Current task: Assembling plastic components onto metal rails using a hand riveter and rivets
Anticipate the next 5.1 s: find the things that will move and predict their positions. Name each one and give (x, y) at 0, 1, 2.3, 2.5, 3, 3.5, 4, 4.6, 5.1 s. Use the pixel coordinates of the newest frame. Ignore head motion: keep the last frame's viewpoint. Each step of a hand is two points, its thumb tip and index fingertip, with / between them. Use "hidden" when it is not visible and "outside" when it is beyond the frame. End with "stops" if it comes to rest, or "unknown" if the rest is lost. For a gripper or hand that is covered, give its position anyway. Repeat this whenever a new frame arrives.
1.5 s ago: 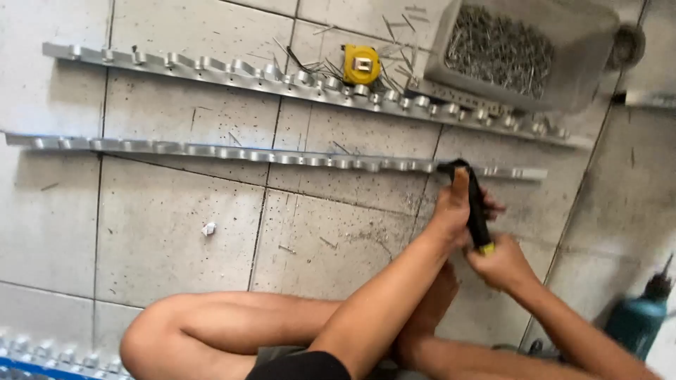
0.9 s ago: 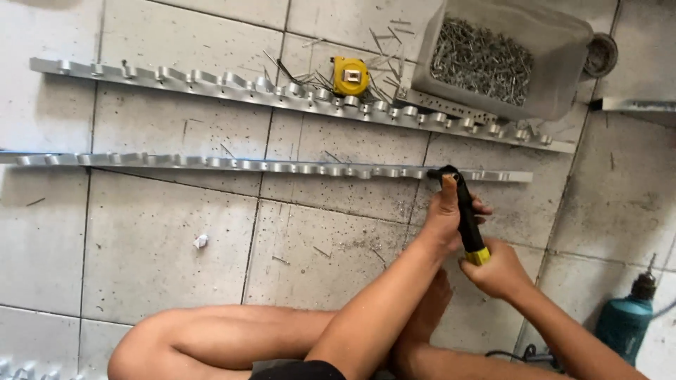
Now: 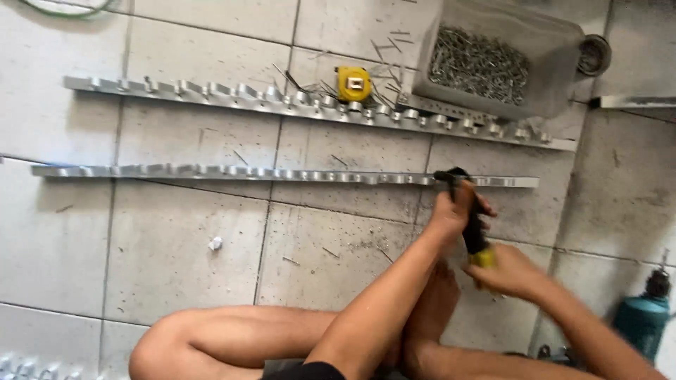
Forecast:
black hand riveter with yellow grips: (471, 221) (453, 234) (488, 241) (486, 237) (477, 227) (422, 210) (424, 198) (427, 202) (432, 202)
narrow metal rail with wavy clips: (293, 176) (269, 164) (269, 164) (269, 164) (269, 164) (269, 164) (261, 166) (266, 172) (280, 171)
small silver rivet: hidden hidden (478, 194) (480, 196) (474, 176) hidden hidden hidden hidden
left hand: (470, 173)/(484, 203) (462, 257)/(441, 231) (469, 268)/(460, 239) (461, 262)/(458, 235) (494, 277)/(467, 237) (415, 179)/(420, 186) (410, 154)/(425, 177) (407, 156)/(431, 181) (415, 155)/(439, 181)
right hand: (468, 276)/(481, 274) (455, 74)/(452, 61) (485, 192)/(477, 191) (489, 192)/(478, 189) (505, 230)/(485, 196) (431, 264)/(429, 252) (427, 242)/(437, 247) (428, 245)/(435, 251) (427, 259)/(437, 253)

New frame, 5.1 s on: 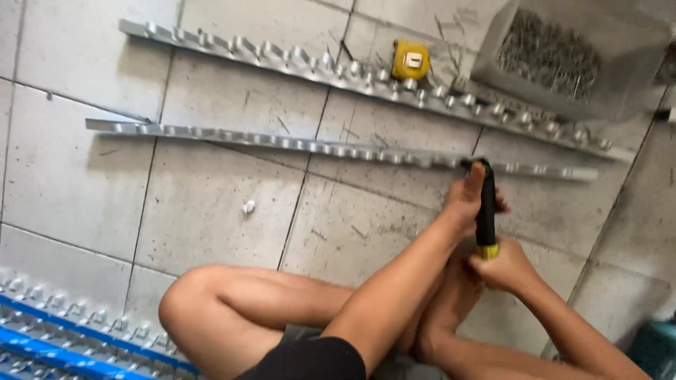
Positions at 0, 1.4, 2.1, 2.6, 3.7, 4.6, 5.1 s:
black hand riveter with yellow grips: (487, 210) (497, 220) (509, 237) (528, 243) (458, 197) (453, 186) (459, 189)
narrow metal rail with wavy clips: (340, 151) (438, 159) (438, 159) (438, 159) (438, 159) (314, 135) (336, 136)
left hand: (482, 158)/(499, 189) (505, 243)/(491, 208) (515, 263)/(498, 237) (506, 263)/(509, 232) (464, 151)/(461, 171) (442, 142)/(456, 160) (439, 150)/(461, 165)
right hand: (468, 265)/(479, 262) (538, 61)/(535, 32) (539, 65)/(535, 60) (571, 213)/(588, 164) (464, 251)/(463, 241) (448, 247)/(460, 242) (461, 244)/(471, 250)

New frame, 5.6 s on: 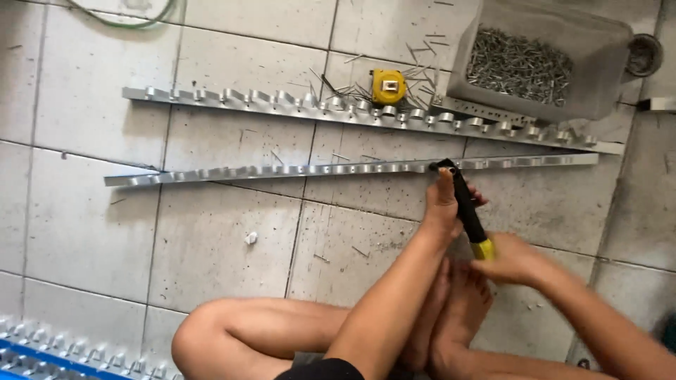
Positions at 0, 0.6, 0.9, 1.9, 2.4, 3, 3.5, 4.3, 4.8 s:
black hand riveter with yellow grips: (467, 208) (474, 208) (502, 194) (512, 242) (513, 247) (453, 200) (440, 203) (450, 196) (460, 197)
narrow metal rail with wavy clips: (352, 169) (358, 169) (351, 170) (351, 170) (351, 170) (351, 170) (351, 170) (352, 165) (378, 167)
small silver rivet: hidden hidden hidden (543, 73) (514, 203) (397, 159) hidden hidden hidden
left hand: (441, 165)/(464, 182) (450, 167)/(472, 183) (508, 214)/(492, 187) (523, 275)/(504, 236) (501, 279)/(497, 242) (456, 156)/(451, 183) (419, 168)/(432, 174) (418, 161)/(443, 171) (428, 163)/(454, 172)
right hand: (469, 268)/(482, 259) (471, 253)/(484, 255) (547, 270)/(566, 279) (549, 78)/(557, 70) (518, 203)/(514, 193) (448, 277)/(447, 239) (466, 258)/(464, 245) (459, 250)/(473, 249) (472, 256)/(482, 249)

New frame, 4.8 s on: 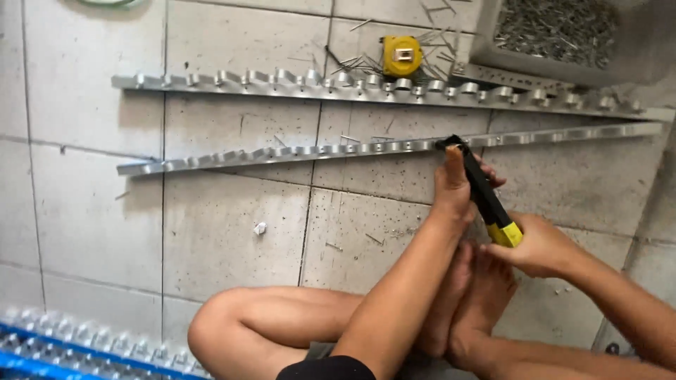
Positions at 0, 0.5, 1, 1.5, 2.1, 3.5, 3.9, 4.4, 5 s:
black hand riveter with yellow grips: (482, 190) (488, 188) (495, 194) (448, 210) (556, 247) (449, 188) (458, 179) (469, 178) (477, 181)
left hand: (447, 155)/(476, 162) (456, 151)/(484, 159) (508, 201)/(489, 172) (463, 234)/(436, 197) (567, 282)/(548, 239) (445, 142)/(446, 165) (434, 145)/(449, 160) (439, 158)/(425, 164) (455, 133)/(469, 151)
right hand: (492, 252)/(503, 244) (496, 250)/(506, 241) (552, 282)/(558, 271) (556, 45)/(556, 31) (618, 21)/(618, 12) (462, 240)/(464, 232) (485, 230)/(490, 215) (507, 227)/(509, 213) (489, 231)/(501, 226)

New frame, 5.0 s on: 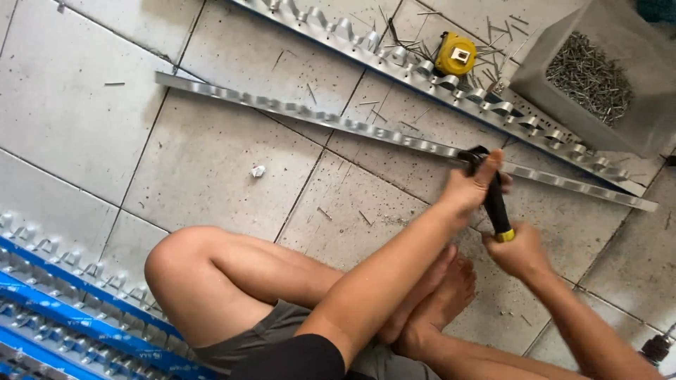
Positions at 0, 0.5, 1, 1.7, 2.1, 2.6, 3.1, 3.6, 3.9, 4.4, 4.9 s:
black hand riveter with yellow grips: (493, 196) (500, 200) (495, 201) (514, 205) (558, 174) (519, 237) (539, 241) (533, 246) (535, 245) (538, 178) (489, 201)
narrow metal rail with wavy clips: (407, 141) (424, 138) (428, 141) (466, 151) (483, 158) stops
small silver rivet: hidden hidden hidden hidden hidden hidden (612, 79) (613, 87) (545, 197) (478, 126) hidden
left hand: (500, 144)/(499, 166) (498, 148)/(508, 183) (490, 150)/(500, 181) (522, 164)/(526, 187) (570, 196)/(549, 165) (527, 267)/(516, 235) (541, 274)/(523, 242) (526, 278)/(518, 242) (515, 267)/(510, 240) (567, 162)/(549, 166) (484, 152)/(496, 178)
right hand: (483, 245)/(494, 244) (482, 249)/(491, 246) (473, 252)/(484, 249) (491, 255)/(499, 263) (606, 254)/(604, 271) (600, 80)/(595, 68) (625, 91)/(616, 81) (621, 92)/(615, 88) (551, 201)/(556, 195) (545, 280)/(516, 219) (481, 258)/(485, 243)

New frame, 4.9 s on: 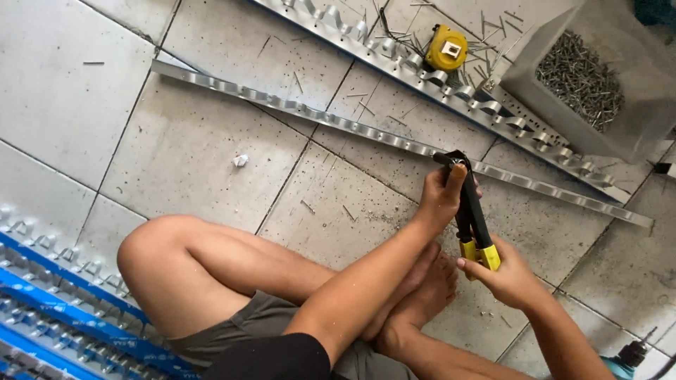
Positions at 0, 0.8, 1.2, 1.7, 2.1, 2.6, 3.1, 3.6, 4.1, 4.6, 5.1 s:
black hand riveter with yellow grips: (470, 209) (475, 192) (473, 201) (475, 203) (484, 204) (480, 209) (464, 201) (476, 232) (493, 253) (492, 251) (500, 181)
narrow metal rail with wavy clips: (405, 145) (406, 135) (418, 139) (429, 145) (435, 144) stops
small silver rivet: hidden hidden hidden hidden hidden hidden hidden hidden (515, 210) (503, 210) (428, 129)
left hand: (466, 161)/(477, 186) (473, 145)/(477, 173) (465, 149)/(469, 178) (470, 154)/(479, 173) (472, 152)/(479, 181) (494, 169)/(493, 184) (471, 222)/(457, 187) (486, 259)/(473, 232) (475, 266)/(473, 241) (463, 266)/(472, 242) (529, 162)/(509, 162)
right hand: (460, 265)/(465, 250) (457, 241)/(465, 244) (451, 256)/(464, 257) (457, 256)/(470, 253) (462, 254)/(474, 257) (473, 263)/(483, 259) (603, 102)/(601, 78) (601, 101)/(597, 94) (517, 215)/(520, 209) (503, 211)/(498, 200) (520, 279)/(482, 218)

